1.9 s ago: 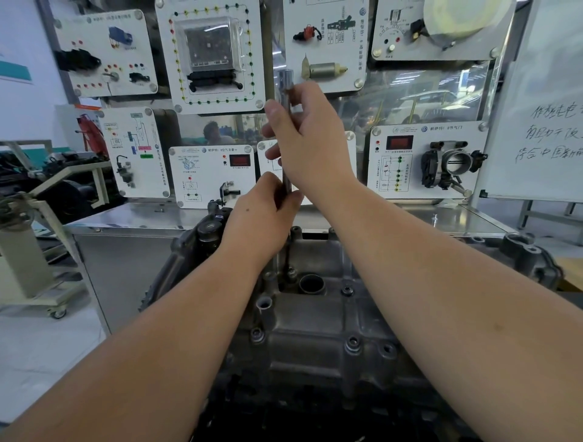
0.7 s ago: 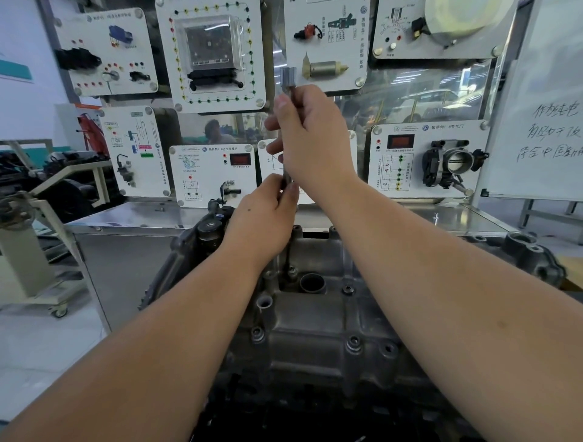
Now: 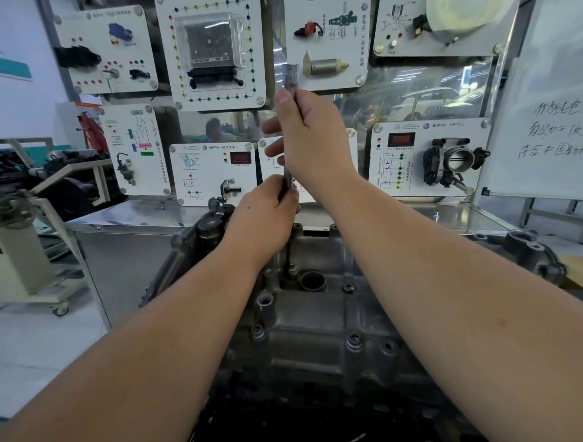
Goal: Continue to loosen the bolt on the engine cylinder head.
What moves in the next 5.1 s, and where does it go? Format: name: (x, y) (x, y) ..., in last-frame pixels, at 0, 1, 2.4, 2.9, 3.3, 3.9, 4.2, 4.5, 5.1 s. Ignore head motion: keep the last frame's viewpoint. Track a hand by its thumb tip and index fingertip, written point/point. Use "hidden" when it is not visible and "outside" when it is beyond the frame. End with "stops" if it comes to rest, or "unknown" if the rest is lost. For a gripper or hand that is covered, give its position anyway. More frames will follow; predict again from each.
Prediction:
right hand: (284, 93)/(274, 121) (281, 91)/(273, 114) (274, 97)/(276, 112) (277, 97)/(285, 96) (277, 94)/(276, 107) (270, 102)/(276, 97) (280, 103)/(271, 110) (276, 99)/(283, 99) (279, 100)/(283, 104)

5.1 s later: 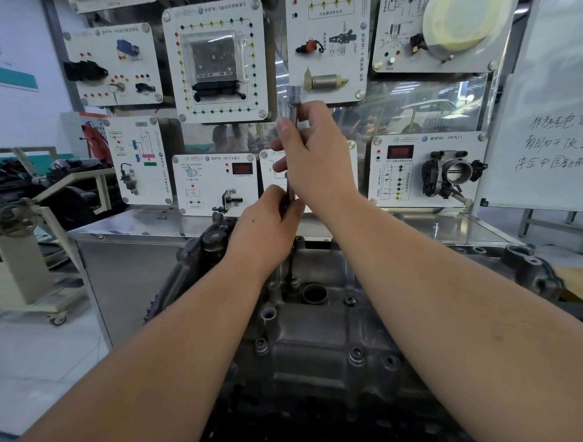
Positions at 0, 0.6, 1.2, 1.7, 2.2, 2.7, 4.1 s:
right hand: (283, 118)/(286, 122) (277, 117)/(278, 127) (273, 124)/(279, 124) (271, 124)/(283, 122) (274, 121)/(284, 115) (269, 122)/(273, 135) (273, 114)/(284, 109)

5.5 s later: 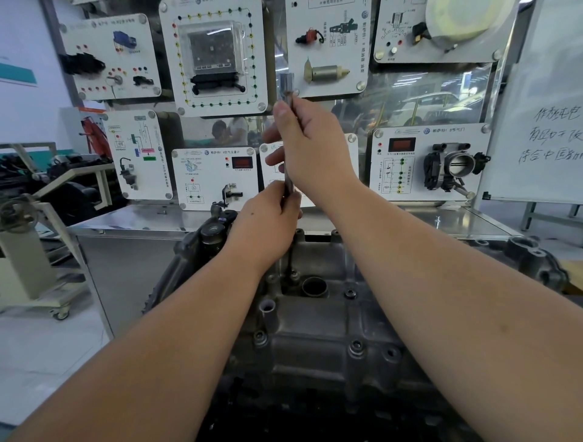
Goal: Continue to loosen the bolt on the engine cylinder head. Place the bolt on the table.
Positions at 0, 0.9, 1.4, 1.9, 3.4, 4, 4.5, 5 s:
long silver socket extension bar: (288, 144) (290, 145) (287, 145) (287, 145) (267, 132) (211, 98) (210, 133) hidden
long steel bolt: (290, 258) (290, 258) (290, 258) (290, 258) (289, 238) hidden hidden hidden
left hand: (292, 187)/(295, 204) (293, 186)/(294, 203) (293, 186)/(291, 205) (296, 186)/(286, 204) (282, 167)/(287, 179) (252, 131)/(261, 135) (249, 159)/(256, 161) unknown
right hand: (281, 103)/(270, 121) (284, 104)/(272, 120) (282, 110)/(274, 123) (276, 115)/(285, 124) (285, 174)/(275, 185) (261, 127)/(261, 168) (299, 171)/(306, 187) unknown

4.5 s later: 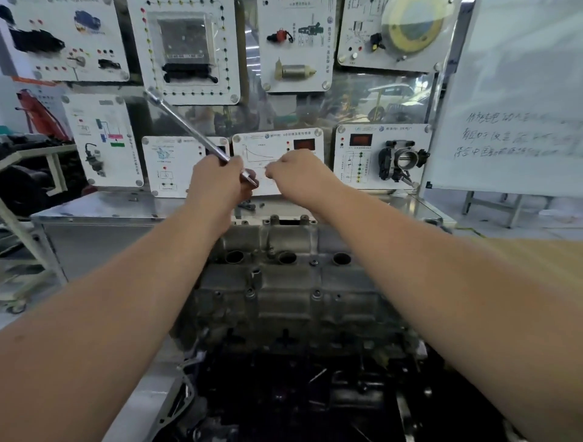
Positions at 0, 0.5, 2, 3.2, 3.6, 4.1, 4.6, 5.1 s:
long silver socket extension bar: (200, 137) hidden hidden hidden (264, 172) (263, 169) (266, 158) (249, 156)

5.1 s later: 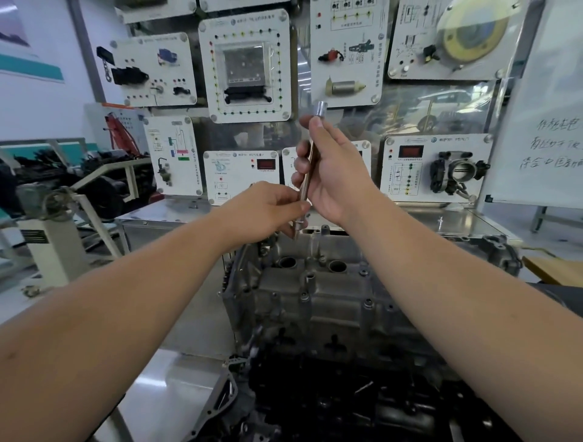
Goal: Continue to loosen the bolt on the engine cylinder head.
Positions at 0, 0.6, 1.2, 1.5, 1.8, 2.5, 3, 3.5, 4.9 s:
long silver socket extension bar: (308, 171) (294, 156) (300, 226) (298, 225) (302, 226) (298, 225) (300, 230) (295, 226) (302, 228)
left hand: (306, 204)/(303, 219) (304, 200)/(291, 219) (310, 255)/(276, 269) (310, 256)/(278, 272) (312, 258)/(282, 275) (308, 261)/(300, 272) (308, 261)/(307, 267) (312, 265)/(299, 264) (307, 264)/(304, 271)
right hand: (310, 127)/(299, 127) (297, 78)/(273, 110) (293, 142)/(289, 191) (292, 149)/(292, 196) (294, 149)/(294, 200) (297, 143)/(272, 175) (291, 163)/(276, 185) (272, 180)/(272, 183) (291, 160)/(294, 185)

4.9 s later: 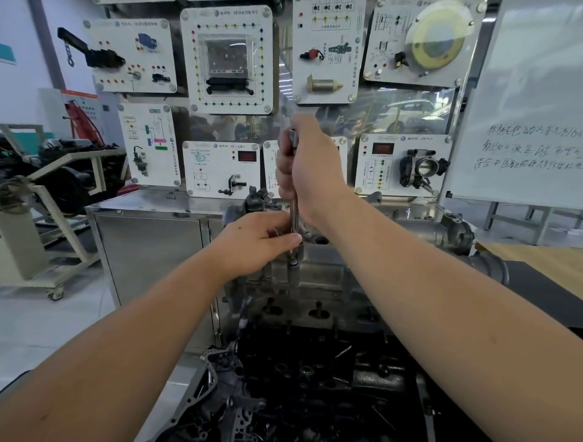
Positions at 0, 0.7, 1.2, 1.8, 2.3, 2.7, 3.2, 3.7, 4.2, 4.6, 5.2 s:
long silver socket extension bar: (294, 198) (297, 199) (296, 196) (300, 192) (304, 189) (295, 185) (300, 188) (294, 193) (297, 196) (296, 199) (294, 231)
left hand: (297, 233)/(294, 240) (298, 237)/(300, 247) (304, 236)/(295, 236) (307, 238)/(296, 239) (299, 237)/(301, 234) (298, 238)/(304, 235) (297, 237)/(298, 236) (299, 234)/(291, 238) (300, 234)/(301, 240) (308, 235)/(310, 235) (307, 234)/(302, 236)
right hand: (287, 133)/(292, 153) (285, 124)/(299, 150) (287, 151)/(281, 152) (288, 183)/(292, 193) (294, 212)/(298, 186) (294, 209)/(295, 182) (298, 206)/(295, 189) (292, 131)/(269, 157) (291, 119)/(303, 155) (293, 133)/(294, 143) (289, 126)/(277, 153)

